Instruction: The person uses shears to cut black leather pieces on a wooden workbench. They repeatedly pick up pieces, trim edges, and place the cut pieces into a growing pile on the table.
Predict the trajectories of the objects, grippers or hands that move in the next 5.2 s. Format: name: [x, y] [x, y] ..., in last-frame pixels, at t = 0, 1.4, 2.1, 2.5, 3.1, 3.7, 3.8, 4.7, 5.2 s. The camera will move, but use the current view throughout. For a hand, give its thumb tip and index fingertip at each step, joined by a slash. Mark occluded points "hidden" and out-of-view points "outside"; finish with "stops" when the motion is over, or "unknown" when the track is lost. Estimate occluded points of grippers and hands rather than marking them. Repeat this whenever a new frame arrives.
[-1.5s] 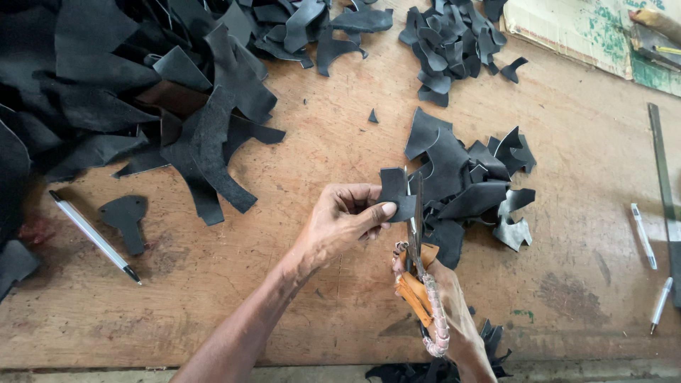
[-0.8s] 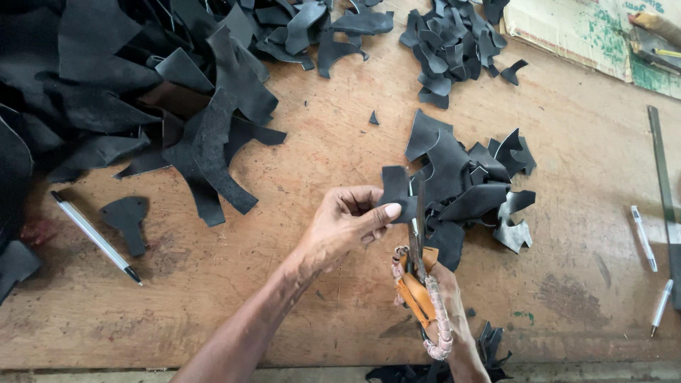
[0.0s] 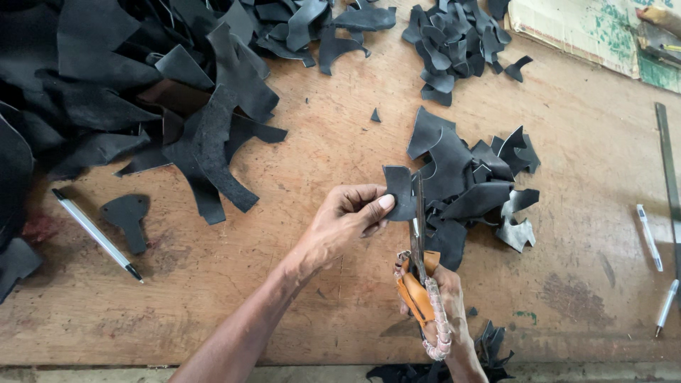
small black leather piece: [400, 194] [402, 194] [403, 203] [401, 207] [399, 223] [411, 224] [411, 223] [412, 220] [415, 215]
left hand: [391, 200]/[401, 205] [396, 204]/[401, 212] [397, 210]/[395, 227] [397, 213]/[392, 227] [398, 220]/[401, 231] [401, 221]/[409, 228] [402, 220]/[408, 228] [399, 218]/[407, 231] [401, 219]/[407, 235]
right hand: [405, 272]/[399, 269] [403, 264]/[396, 260] [400, 270]/[399, 273] [406, 271]/[401, 271] [415, 289]/[408, 285] [412, 273]/[401, 275] [419, 264]/[400, 270] [424, 270]/[407, 274] [414, 274]/[406, 276]

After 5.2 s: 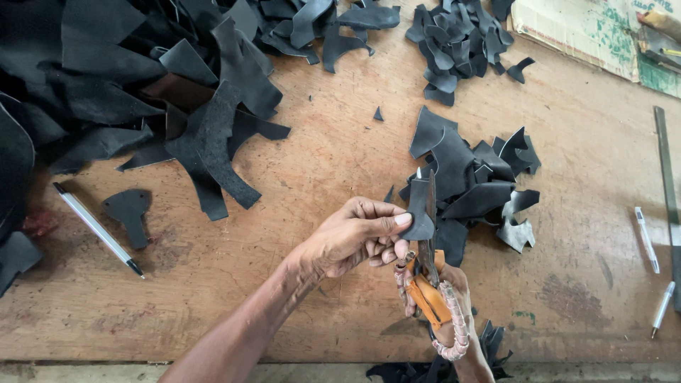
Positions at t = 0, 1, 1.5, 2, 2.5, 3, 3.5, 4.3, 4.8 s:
metal shears with wrapped orange handles: [427, 262] [416, 270] [415, 273] [488, 222] [471, 214] [479, 206] [471, 201] [444, 259] [430, 268]
small black leather piece: [418, 214] [404, 227] [405, 229] [417, 229] [414, 239] [411, 236] [411, 236] [383, 204] hidden
left hand: [405, 217]/[410, 234] [402, 204]/[396, 215] [402, 204]/[401, 213] [408, 227]/[407, 204] [407, 236]/[407, 216] [404, 231]/[407, 211] [404, 230]/[407, 209] [394, 212]/[397, 193] [431, 154]/[431, 108]
right hand: [416, 273]/[407, 275] [412, 279]/[399, 278] [407, 288]/[400, 286] [495, 242]/[457, 235] [481, 246]/[437, 236] [492, 225]/[444, 228] [488, 224]/[440, 225] [456, 275]/[424, 264] [435, 274]/[413, 259]

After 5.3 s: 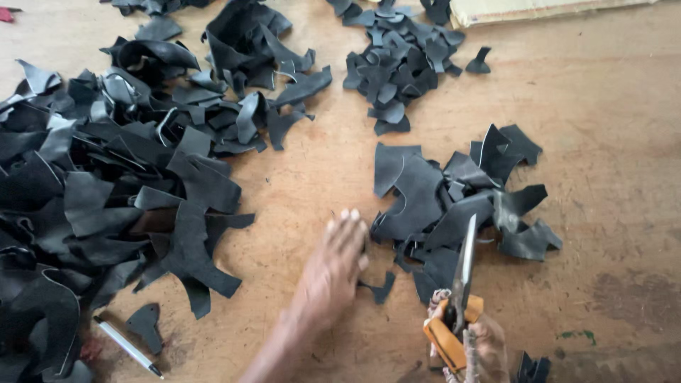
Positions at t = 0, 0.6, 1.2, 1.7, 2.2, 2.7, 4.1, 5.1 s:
metal shears with wrapped orange handles: [458, 305] [542, 345] [518, 337] [461, 326] [442, 327] [404, 313] [391, 305] [389, 305]
broad black leather piece with a tab: [435, 276] [435, 276] [432, 285] [373, 259] [334, 248] [324, 253] [328, 257] [333, 260]
thin curved black leather offcut: [378, 289] outside outside outside outside hidden hidden hidden
left hand: [362, 257]/[360, 223] [424, 317]/[427, 284] [422, 293]/[404, 267] [359, 274]/[353, 236] [329, 269]/[320, 242] [324, 266]/[318, 238] [320, 263]/[323, 239] [325, 263]/[332, 248]
right hand: [471, 318]/[436, 298] [548, 361]/[507, 321] [539, 375]/[502, 338] [467, 355]/[446, 334] [442, 334]/[429, 322] [391, 325]/[391, 317] [382, 319]/[377, 316] [375, 321]/[375, 320]

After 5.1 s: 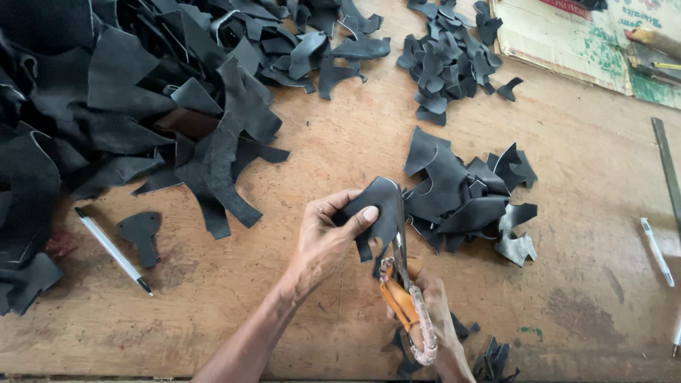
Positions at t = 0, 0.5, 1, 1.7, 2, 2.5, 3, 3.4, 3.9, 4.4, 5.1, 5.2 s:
metal shears with wrapped orange handles: [402, 268] [408, 273] [410, 278] [407, 281] [408, 287] [409, 272] [416, 268] [416, 269] [420, 271] [421, 269] [427, 266] [427, 268]
broad black leather piece with a tab: [372, 212] [380, 218] [382, 226] [382, 246] [380, 251] [389, 199] [398, 197] [399, 198] [403, 197] [410, 195] [423, 204] [424, 205]
left hand: [377, 210]/[381, 199] [379, 212]/[389, 204] [382, 218]/[391, 210] [384, 240]/[392, 235] [385, 248]/[390, 241] [385, 214]/[389, 198] [395, 215]/[397, 204] [397, 218]/[399, 208] [400, 218]/[402, 208] [401, 213]/[406, 217] [413, 216]/[413, 221] [413, 217]/[413, 222]
right hand: [387, 280]/[383, 280] [402, 285]/[392, 290] [413, 296]/[403, 302] [399, 300]/[396, 301] [435, 300]/[422, 297] [395, 283]/[389, 275] [402, 280]/[394, 271] [404, 276]/[395, 268] [414, 280]/[401, 278] [417, 281]/[397, 277] [416, 266]/[400, 267] [431, 276]/[402, 275]

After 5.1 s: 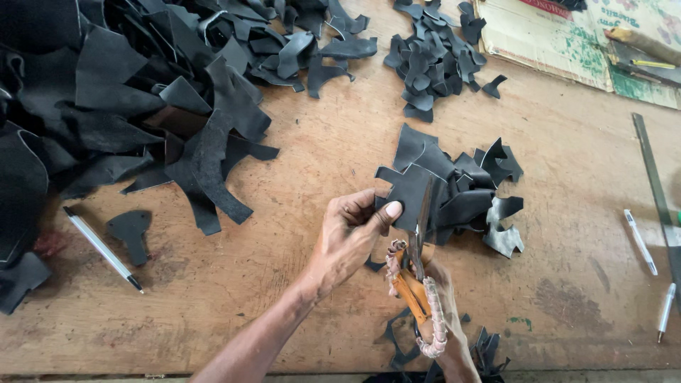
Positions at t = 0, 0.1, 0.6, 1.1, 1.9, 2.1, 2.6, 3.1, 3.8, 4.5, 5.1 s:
metal shears with wrapped orange handles: [416, 257] [416, 258] [418, 262] [419, 269] [425, 260] [425, 259] [422, 262] [421, 263] [426, 268] [418, 273] [407, 274]
broad black leather piece with a tab: [410, 195] [411, 196] [411, 201] [411, 206] [418, 211] [416, 211] [411, 212] [410, 214] [418, 230] [376, 216] [374, 226]
left hand: [401, 206]/[401, 212] [401, 208]/[401, 214] [401, 210]/[403, 211] [399, 210]/[400, 205] [406, 217]/[408, 212] [406, 217]/[407, 212] [402, 218]/[404, 214] [401, 222]/[405, 220] [409, 237]/[411, 235] [387, 211]/[392, 213] [384, 228]/[386, 234]
right hand: [406, 257]/[390, 260] [420, 266]/[392, 266] [409, 269]/[397, 274] [416, 276]/[400, 277] [414, 263]/[403, 264] [421, 263]/[403, 261] [418, 273]/[399, 278] [416, 273]/[398, 278] [421, 273]/[402, 279] [402, 293]/[400, 288] [395, 294]/[397, 293]

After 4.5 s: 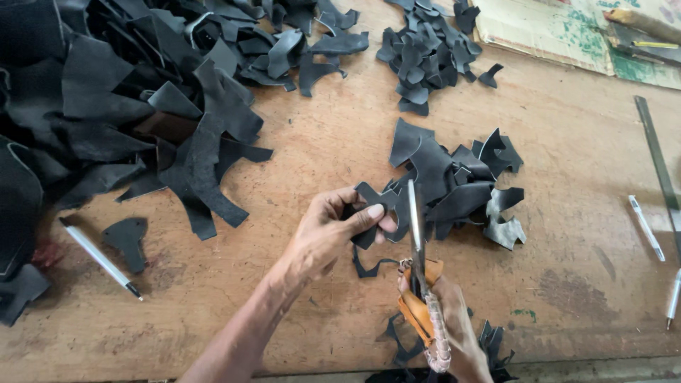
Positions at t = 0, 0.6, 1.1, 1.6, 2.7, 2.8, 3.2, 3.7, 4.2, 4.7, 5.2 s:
metal shears with wrapped orange handles: [418, 269] [407, 270] [400, 278] [396, 290] [397, 269] [398, 269] [400, 268] [401, 268] [400, 268] [407, 263] [407, 262]
broad black leather piece with a tab: [372, 213] [371, 223] [360, 231] [357, 200] [375, 196] [376, 196] [376, 194] [376, 195] [378, 204] [388, 209] [388, 207]
left hand: [383, 208]/[388, 210] [381, 226]/[383, 231] [374, 234]/[379, 231] [354, 211]/[358, 191] [373, 214]/[366, 198] [372, 212]/[367, 198] [372, 210]/[365, 197] [372, 211]/[368, 194] [372, 206]/[374, 195] [379, 204]/[383, 206] [378, 203]/[387, 201]
right hand: [403, 289]/[401, 284] [395, 291]/[398, 290] [396, 297]/[394, 312] [384, 306]/[388, 310] [385, 283]/[387, 286] [387, 276]/[386, 281] [389, 271]/[385, 278] [397, 288]/[394, 293] [397, 277]/[386, 278] [401, 267]/[388, 268] [402, 272]/[387, 277]

